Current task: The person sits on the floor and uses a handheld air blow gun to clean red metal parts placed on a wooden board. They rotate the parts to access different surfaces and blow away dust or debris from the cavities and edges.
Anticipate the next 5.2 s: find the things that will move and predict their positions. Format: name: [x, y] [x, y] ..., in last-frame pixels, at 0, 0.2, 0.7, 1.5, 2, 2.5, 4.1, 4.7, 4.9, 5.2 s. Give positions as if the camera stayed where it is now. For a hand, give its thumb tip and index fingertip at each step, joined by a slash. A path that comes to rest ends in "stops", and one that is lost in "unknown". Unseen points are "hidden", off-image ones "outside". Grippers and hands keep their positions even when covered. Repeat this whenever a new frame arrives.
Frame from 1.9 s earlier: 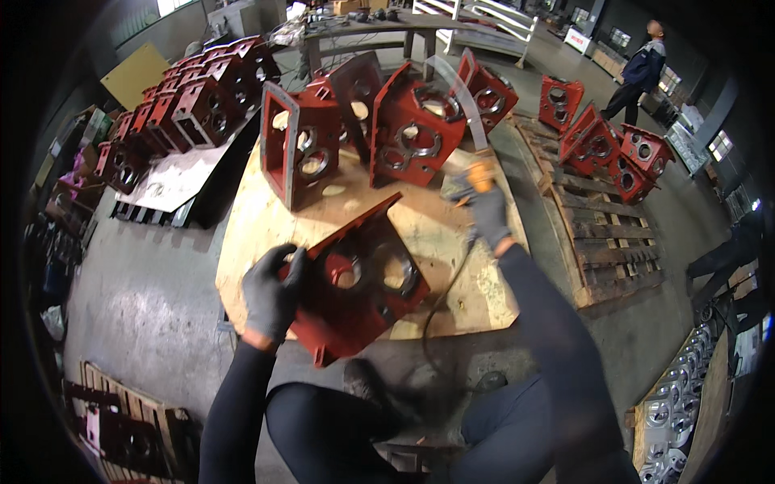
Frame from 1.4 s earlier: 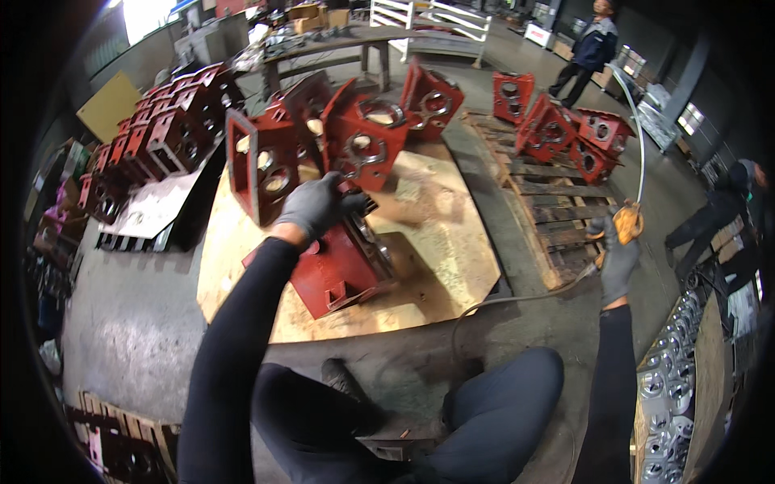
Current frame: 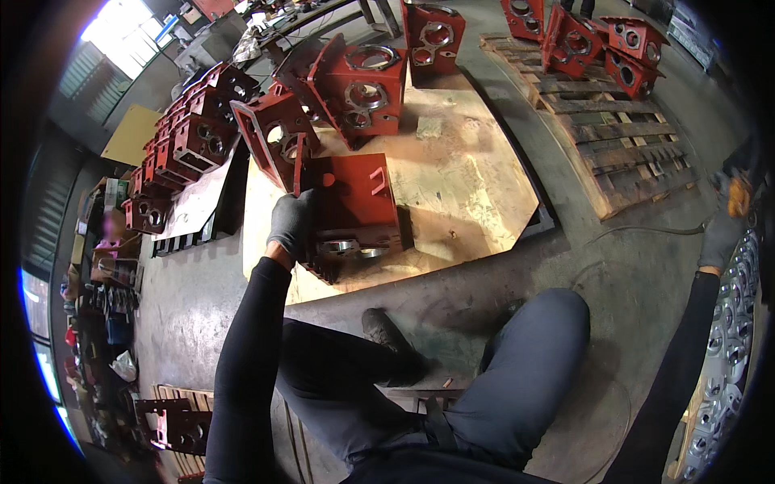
red cast metal housing: [349, 209] [343, 207] [342, 206] [340, 205] [339, 205] [339, 204] [336, 208] stops
orange air blow gun with long nozzle: [737, 196] [629, 202] [522, 237] [507, 234] [501, 214] [504, 202] [487, 224] [492, 221] [486, 227] [479, 225]
left hand: [312, 191]/[309, 206] [306, 192]/[304, 192] [299, 201]/[303, 200] [300, 198]/[304, 196] [297, 200]/[302, 198] [294, 202]/[298, 205] [286, 203]/[290, 209] [283, 205]/[290, 209] stops
right hand: [714, 191]/[713, 182] [629, 210]/[621, 205] [511, 251]/[513, 252] [500, 249]/[504, 253] [493, 228]/[499, 234] [496, 222]/[503, 227] [481, 237]/[484, 243] [489, 234]/[487, 240] [483, 239]/[481, 245] [475, 238]/[475, 243]

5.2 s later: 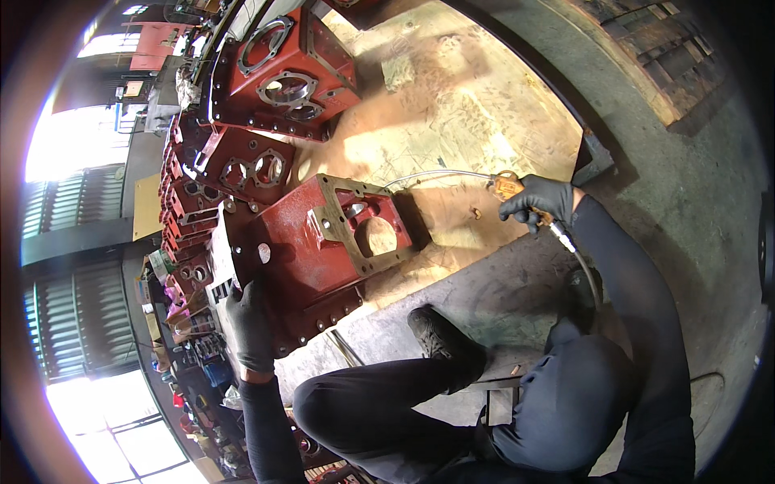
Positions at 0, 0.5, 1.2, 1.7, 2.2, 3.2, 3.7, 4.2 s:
orange air blow gun with long nozzle: [507, 189] [512, 188] [520, 182] [508, 183] [535, 223] [546, 251] stops
right hand: [506, 212]/[509, 215] [510, 212]/[514, 215] [518, 206]/[521, 209] [505, 206]/[510, 211] [533, 243]/[538, 247] [543, 272]/[550, 273] [534, 273]/[540, 275] [535, 277]/[544, 277]

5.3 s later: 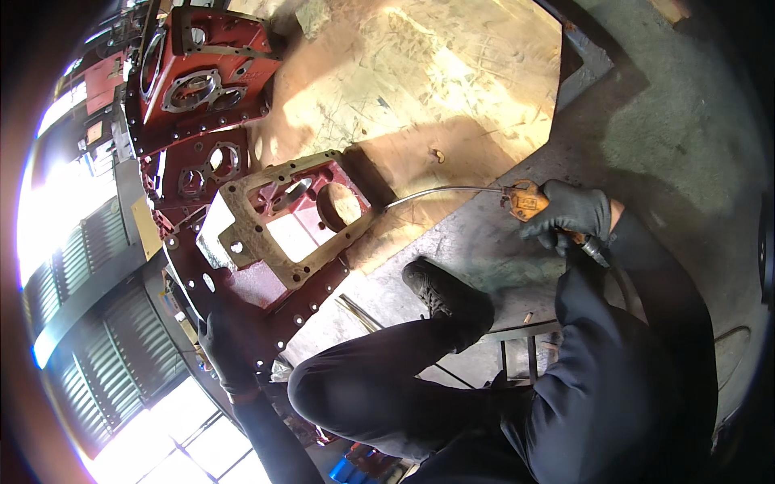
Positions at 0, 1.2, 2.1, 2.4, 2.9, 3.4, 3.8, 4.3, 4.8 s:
orange air blow gun with long nozzle: [527, 201] [525, 187] [552, 196] [550, 222] [551, 213] [561, 232] [554, 225] [564, 231] [586, 222]
left hand: [246, 309]/[226, 283] [236, 312]/[225, 298] [224, 302]/[228, 294] [221, 297]/[226, 293] [225, 295]/[232, 288] [226, 287]/[233, 282] [229, 277]/[237, 268] [229, 276]/[235, 263] [225, 283]/[232, 269]
right hand: [526, 233]/[535, 231] [522, 216]/[530, 217] [551, 233]/[537, 207] [546, 253]/[544, 245] [546, 250]/[539, 230] [553, 277]/[538, 244] [553, 271]/[536, 234] [560, 278]/[545, 243] [568, 268]/[566, 250]

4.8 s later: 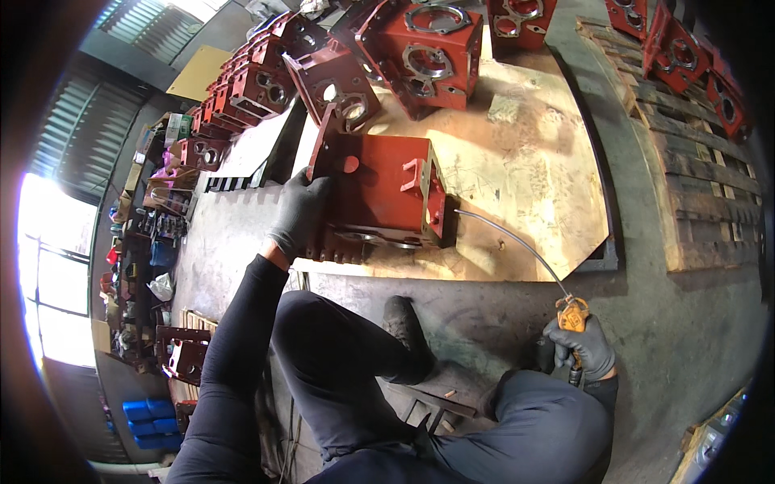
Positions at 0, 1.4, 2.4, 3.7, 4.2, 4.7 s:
orange air blow gun with long nozzle: [573, 316] [567, 260] [551, 264] [528, 230] [528, 232] [532, 241]
left hand: [327, 176]/[330, 174] [316, 157]/[326, 151] [320, 167]/[328, 164] [319, 166]/[327, 161] [313, 180]/[321, 168] [293, 196]/[297, 174]
right hand: [553, 334]/[552, 329] [546, 287]/[547, 268] [538, 279]/[541, 283] [537, 252]/[542, 247] [539, 249]/[538, 247] [546, 252]/[548, 243]

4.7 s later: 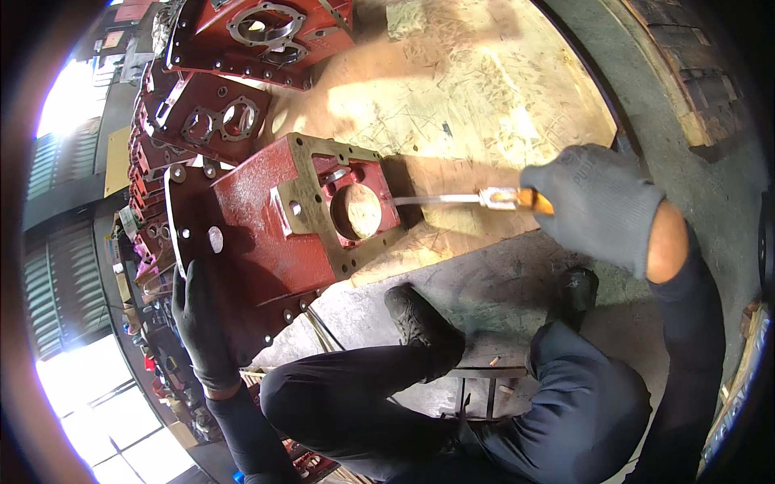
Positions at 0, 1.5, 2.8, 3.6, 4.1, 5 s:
red cast metal housing: [281, 227] [274, 233] [278, 241] [275, 242] [275, 256] [279, 245]
orange air blow gun with long nozzle: [518, 198] [431, 188] [396, 194] [446, 213] [455, 194] [527, 175]
left hand: [210, 285]/[199, 260] [203, 297]/[197, 264] [217, 297]/[206, 275] [215, 304]/[196, 272] [203, 316]/[194, 293] [206, 306]/[199, 281]
right hand: [546, 208]/[544, 192] [459, 190]/[456, 186] [418, 197]/[416, 190] [466, 216]/[461, 211] [482, 192]/[474, 183] [547, 188]/[543, 172]

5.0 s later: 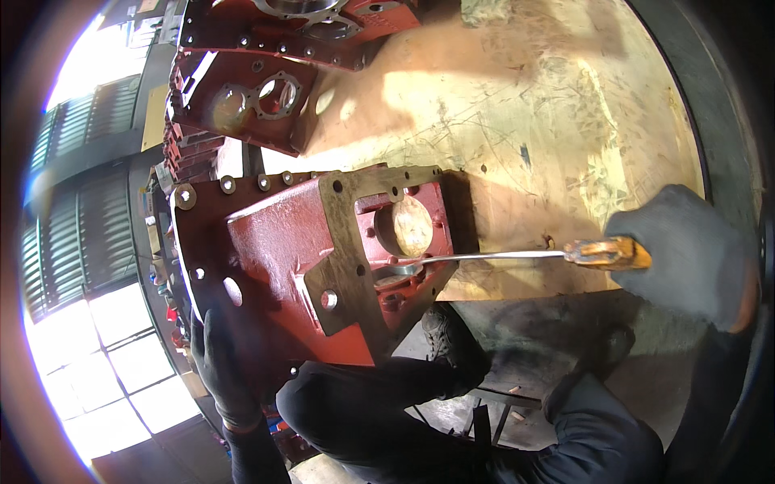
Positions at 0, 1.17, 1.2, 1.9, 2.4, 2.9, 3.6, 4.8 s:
red cast metal housing: [310, 266] [311, 248] [305, 251] [309, 254] [310, 256] [309, 242] [317, 242] [307, 249]
orange air blow gun with long nozzle: [608, 253] [562, 303] [559, 301] [587, 272] [612, 254] [551, 428] [553, 384] [632, 308]
left hand: [227, 330]/[219, 302] [223, 275]/[234, 267] [221, 271]/[235, 268] [222, 255]/[242, 243] [225, 248]/[245, 239] [235, 226]/[261, 217] [242, 217]/[264, 204] [216, 262]/[238, 259]
right hand: [624, 276]/[626, 255] [545, 318]/[551, 302] [541, 320]/[545, 305] [568, 303]/[573, 292] [611, 286]/[617, 277] [549, 435]/[548, 420] [560, 401]/[570, 384] [622, 341]/[627, 322]

